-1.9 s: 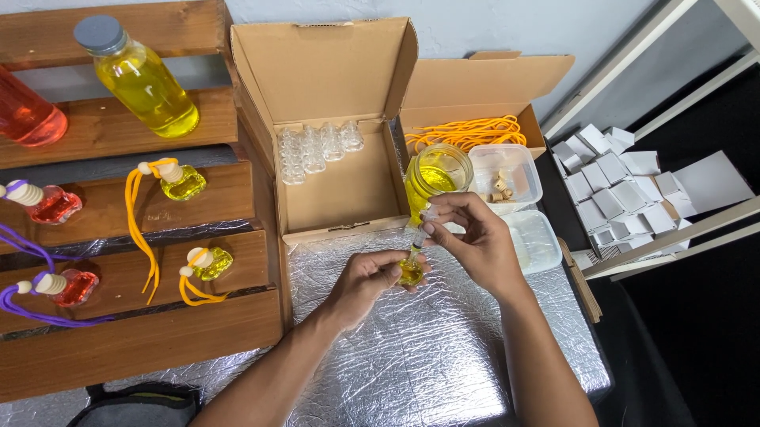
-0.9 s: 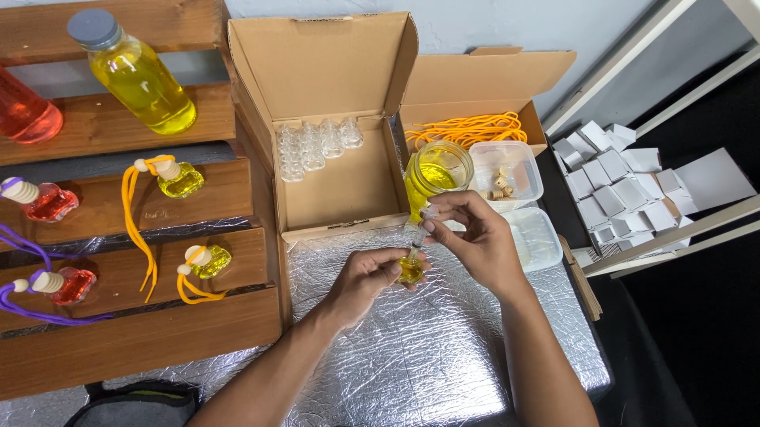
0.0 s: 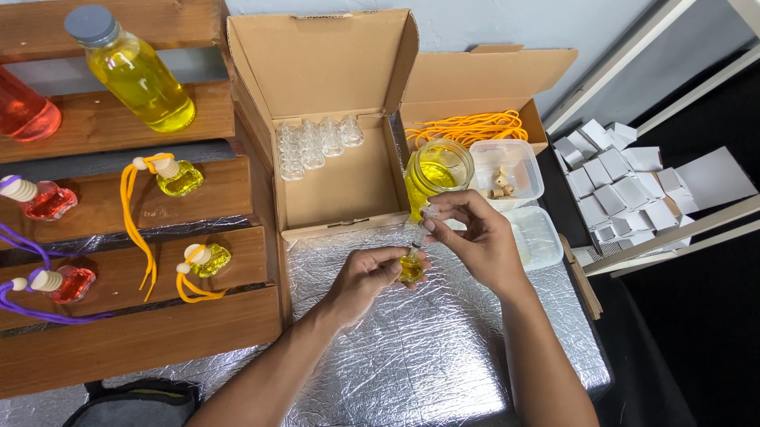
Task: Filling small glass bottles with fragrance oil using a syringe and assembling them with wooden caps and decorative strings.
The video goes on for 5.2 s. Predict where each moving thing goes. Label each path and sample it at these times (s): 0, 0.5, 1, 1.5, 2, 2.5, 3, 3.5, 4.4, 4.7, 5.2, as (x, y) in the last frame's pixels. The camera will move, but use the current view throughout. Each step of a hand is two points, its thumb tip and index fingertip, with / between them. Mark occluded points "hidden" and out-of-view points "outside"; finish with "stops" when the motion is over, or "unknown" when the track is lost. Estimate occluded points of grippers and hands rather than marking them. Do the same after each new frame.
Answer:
clear plastic syringe: (422, 227) (421, 227) (421, 226) (421, 226) (421, 226) (422, 229) (462, 219) (554, 239) (526, 265) hidden hidden
right hand: (426, 226)/(430, 198) (427, 225)/(430, 198) (428, 226)/(430, 198) (427, 223)/(429, 199) (427, 224)/(430, 200) (426, 226)/(430, 202) (472, 209)/(488, 182) (555, 234)/(572, 222) (523, 259)/(526, 254) (486, 268)/(484, 264) (454, 237)/(452, 231)

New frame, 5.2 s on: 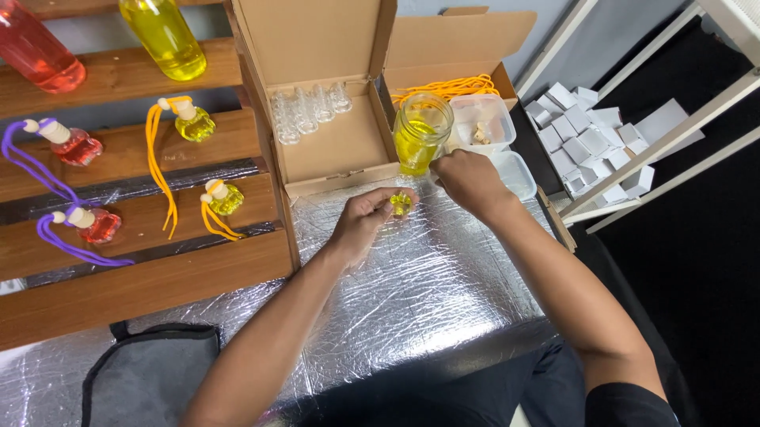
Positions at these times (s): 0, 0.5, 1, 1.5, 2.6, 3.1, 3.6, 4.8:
small glass bottle of yellow oil: (400, 204) (402, 203) (402, 202) (402, 201) (402, 202) (397, 194) (401, 188) (388, 179)
left hand: (396, 203)/(414, 189) (397, 203)/(414, 188) (397, 202)/(414, 187) (397, 202)/(413, 187) (398, 200)/(414, 186) (394, 195)/(407, 179) (400, 185)/(411, 173) (384, 180)/(396, 167)
right hand: (444, 183)/(442, 179) (445, 182)/(442, 183) (440, 182)/(438, 177) (443, 178)/(440, 175) (436, 172)/(429, 166) (418, 173)/(414, 167) (417, 180)/(414, 174) (414, 172)/(409, 163)

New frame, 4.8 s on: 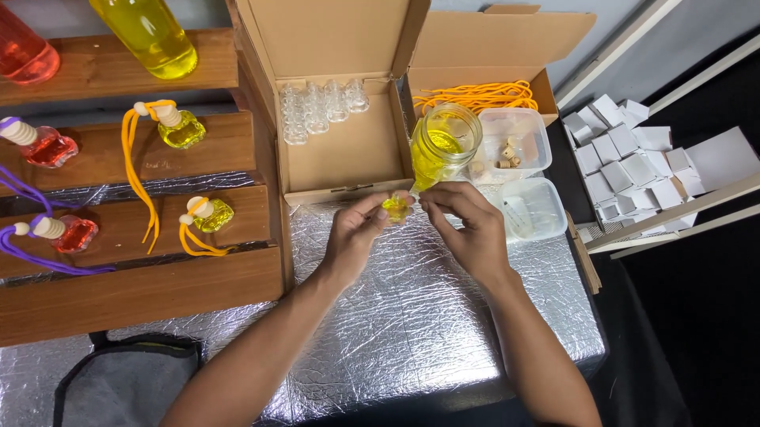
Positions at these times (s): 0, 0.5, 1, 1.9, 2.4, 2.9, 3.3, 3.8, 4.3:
small glass bottle of yellow oil: (395, 208) (410, 218) (404, 217) (396, 221) (399, 215) (401, 222) stops
left hand: (391, 209)/(407, 193) (400, 221)/(414, 207) (398, 218)/(413, 205) (384, 219)/(397, 207) (390, 215)/(402, 203) (399, 217)/(415, 210) stops
right hand: (427, 204)/(422, 195) (423, 209)/(414, 203) (413, 219)/(404, 207) (389, 238)/(404, 203) (390, 232)/(403, 185) (396, 237)/(401, 201) (400, 237)/(406, 202) (389, 240)/(398, 199) (387, 239)/(401, 203)

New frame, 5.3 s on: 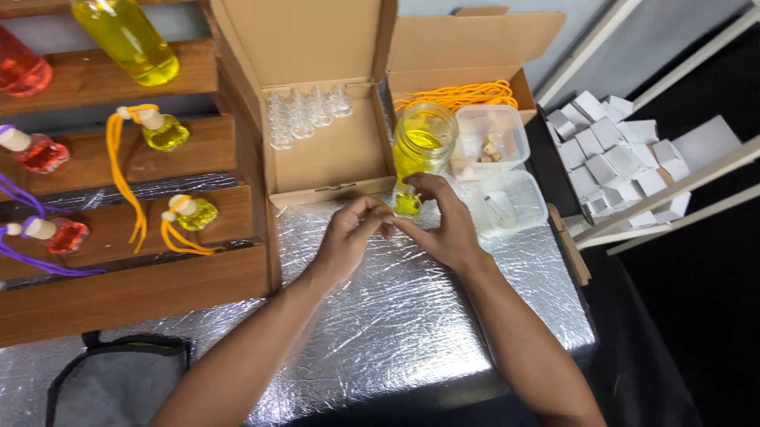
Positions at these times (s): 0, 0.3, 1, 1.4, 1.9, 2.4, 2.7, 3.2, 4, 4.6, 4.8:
small glass bottle of yellow oil: (406, 203) (417, 200) (404, 205) (403, 204) (402, 216) (377, 226) (368, 229) (370, 229) (366, 236) stops
dark gray cloth with black trim: (119, 384) (119, 384) (123, 390) (287, 338) (399, 278) (381, 255) (375, 248) (377, 253) (374, 256) (372, 261) (368, 261)
left hand: (386, 210)/(392, 218) (389, 235)/(391, 248) (108, 409)/(65, 391) (272, 378)/(260, 362) (374, 300)/(371, 301) (350, 220)/(341, 212) (339, 218)/(350, 223) (352, 233)/(356, 224) (350, 242)/(349, 235) (350, 238)/(351, 241) (345, 232)/(349, 237)
right hand: (392, 220)/(411, 182) (401, 216)/(421, 181) (390, 229)/(407, 186) (389, 228)/(403, 186) (389, 238)/(401, 194) (373, 242)/(360, 207) (371, 251)/(360, 214) (371, 246)/(360, 223) (370, 256)/(364, 229) (364, 263)/(364, 229) (364, 256)/(363, 229)

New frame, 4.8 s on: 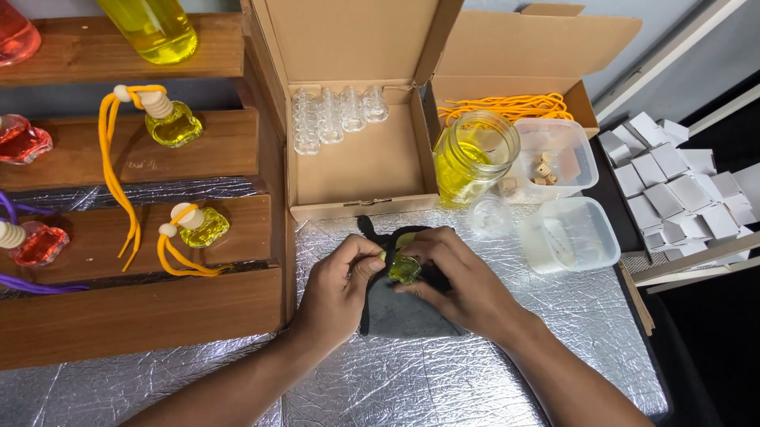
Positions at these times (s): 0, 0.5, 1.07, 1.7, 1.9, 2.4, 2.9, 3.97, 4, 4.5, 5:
small glass bottle of yellow oil: (404, 268) (401, 264) (407, 266) (410, 251) (415, 248) (405, 271) (404, 275) (406, 264) (406, 263) (403, 260) (407, 271)
left hand: (379, 257)/(383, 263) (381, 259)/(386, 253) (377, 259)/(384, 259) (371, 252)/(393, 251) (381, 259)/(400, 251) (392, 275)/(406, 259) (398, 281)/(403, 264) (396, 268)/(405, 244) (396, 269)/(404, 244) (403, 273)/(393, 264) (393, 270)/(408, 261)
right hand: (400, 288)/(403, 255) (402, 285)/(399, 253) (401, 288)/(393, 243) (415, 270)/(411, 235) (428, 254)/(414, 240) (409, 282)/(408, 279) (413, 286)/(414, 280) (409, 283)/(405, 261) (409, 282)/(407, 260) (410, 269)/(402, 241) (416, 273)/(402, 258)

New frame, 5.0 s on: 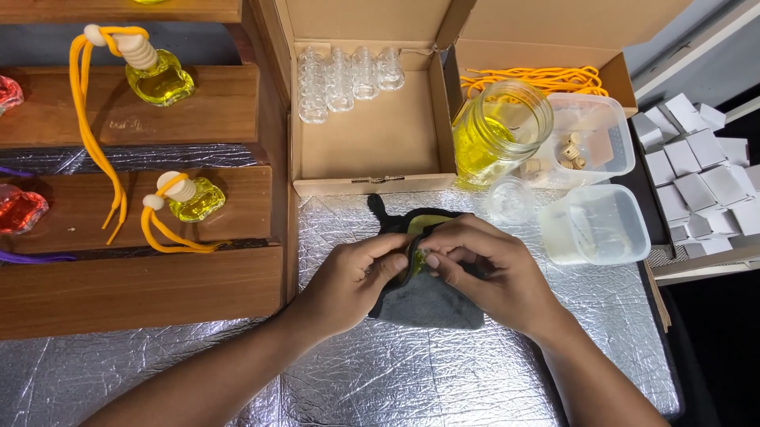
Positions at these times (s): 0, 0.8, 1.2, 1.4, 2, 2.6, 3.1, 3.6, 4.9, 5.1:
small glass bottle of yellow oil: (418, 257) (433, 253) (457, 224) (444, 218) (428, 216) (426, 208) stops
dark gray cloth with black trim: (425, 282) (431, 278) (447, 281) (439, 321) (426, 329) (430, 340) (408, 404) outside (49, 393) (49, 393)
left hand: (404, 257)/(421, 248) (369, 252)/(381, 195) (423, 299)/(439, 272) (444, 338)/(419, 333) (443, 361)/(469, 304) (444, 368)/(471, 306) (411, 415)/(443, 352) outside/(239, 405) (496, 316)/(523, 295) (497, 317)/(527, 284)
right hand: (430, 262)/(416, 246) (454, 242)/(438, 231) (483, 219)/(472, 203) (464, 222)/(451, 208) (447, 219)/(432, 202) (452, 217)/(441, 193) (588, 212)/(575, 198) (708, 200)/(685, 187) (693, 187)/(667, 178) (705, 164)/(685, 156)

